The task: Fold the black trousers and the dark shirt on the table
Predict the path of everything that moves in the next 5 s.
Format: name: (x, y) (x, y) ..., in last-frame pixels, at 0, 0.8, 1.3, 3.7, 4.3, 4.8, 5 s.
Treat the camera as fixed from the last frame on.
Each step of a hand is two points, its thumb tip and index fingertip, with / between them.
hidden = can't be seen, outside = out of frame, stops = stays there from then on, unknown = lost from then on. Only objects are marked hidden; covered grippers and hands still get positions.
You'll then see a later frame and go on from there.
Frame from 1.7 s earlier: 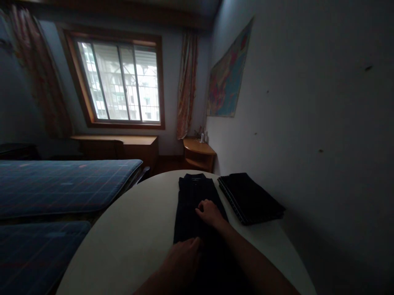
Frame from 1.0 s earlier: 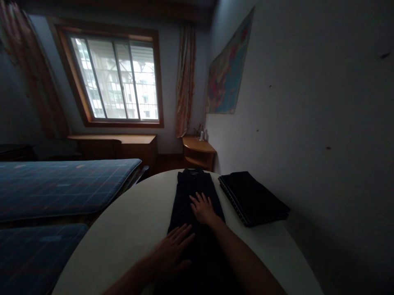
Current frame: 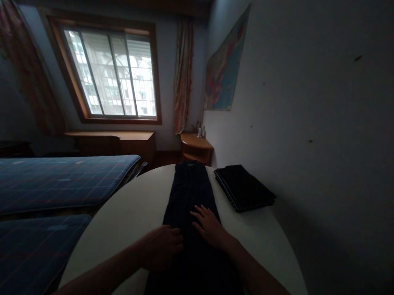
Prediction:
left hand: (174, 262)/(176, 255) (176, 267)/(170, 270) (185, 290)/(187, 290) (191, 256)/(194, 247) (181, 219)/(179, 203) stops
right hand: (193, 224)/(190, 214) (198, 222)/(194, 219) (197, 227)/(193, 220) (188, 211)/(188, 202) (176, 189)/(174, 184) (171, 181)/(172, 175) (171, 183)/(172, 177)

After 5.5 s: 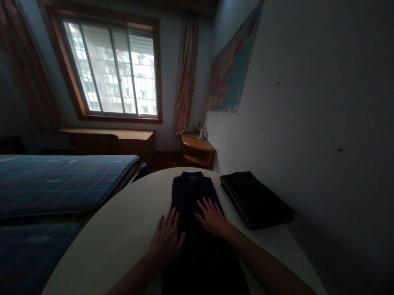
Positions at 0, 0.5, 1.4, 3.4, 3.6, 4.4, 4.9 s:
dark navy collared shirt: (196, 231) (196, 231) (196, 231) (196, 231) (196, 231) (194, 243) (194, 221)
left hand: (184, 233)/(179, 214) (180, 215)/(178, 202) outside unknown
right hand: (195, 214)/(197, 201) (196, 201)/(193, 195) (195, 242)/(191, 225) unknown

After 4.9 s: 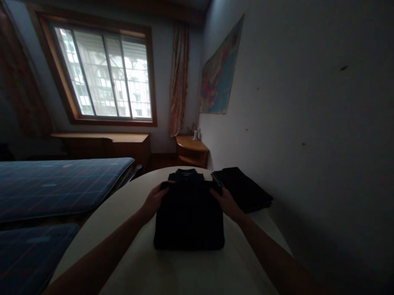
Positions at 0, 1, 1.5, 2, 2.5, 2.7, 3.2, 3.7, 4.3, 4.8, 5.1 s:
dark navy collared shirt: (188, 213) (187, 211) (187, 239) (188, 249) (187, 248) (187, 247) (187, 243) (188, 227) (187, 228) (187, 231) (187, 231)
left hand: (171, 187)/(174, 183) (161, 252)/(174, 240) outside outside (167, 259)/(169, 241) (163, 263)/(166, 245) (159, 244)/(166, 237) (168, 187)/(172, 183) (165, 193)/(162, 184) (169, 247)/(177, 226) (171, 273)/(182, 246)
right hand: (209, 189)/(206, 189) (207, 250)/(199, 240) outside unknown

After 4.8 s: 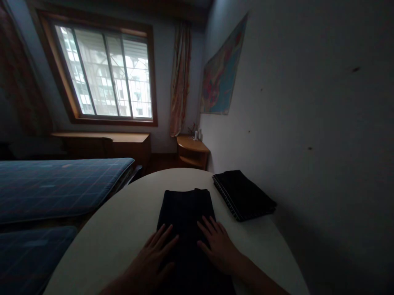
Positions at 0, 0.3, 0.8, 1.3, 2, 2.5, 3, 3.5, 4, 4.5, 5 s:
dark navy collared shirt: (188, 238) (188, 238) (188, 240) (186, 252) (185, 250) (186, 247) (186, 243) (186, 263) stops
left hand: (168, 255)/(177, 232) (170, 283)/(182, 255) outside/(182, 282) unknown
right hand: (196, 242)/(197, 222) (194, 273)/(190, 240) outside/(187, 273) outside (189, 214)/(190, 200) (196, 210)/(197, 207) (202, 197)/(200, 191) (214, 252)/(198, 230) outside/(195, 280) (220, 235)/(215, 220) (215, 231)/(208, 228)

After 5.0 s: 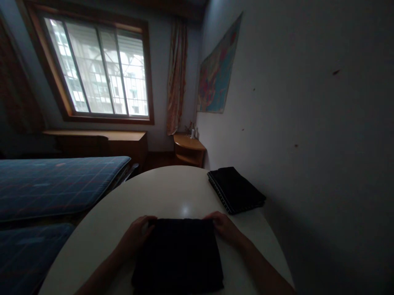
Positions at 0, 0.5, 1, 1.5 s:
left hand: (153, 225)/(157, 220) (173, 238)/(179, 218) (177, 243)/(182, 222) (168, 239)/(169, 222)
right hand: (209, 224)/(202, 220) (187, 237)/(184, 216) (178, 254)/(181, 224) (180, 225)/(185, 217)

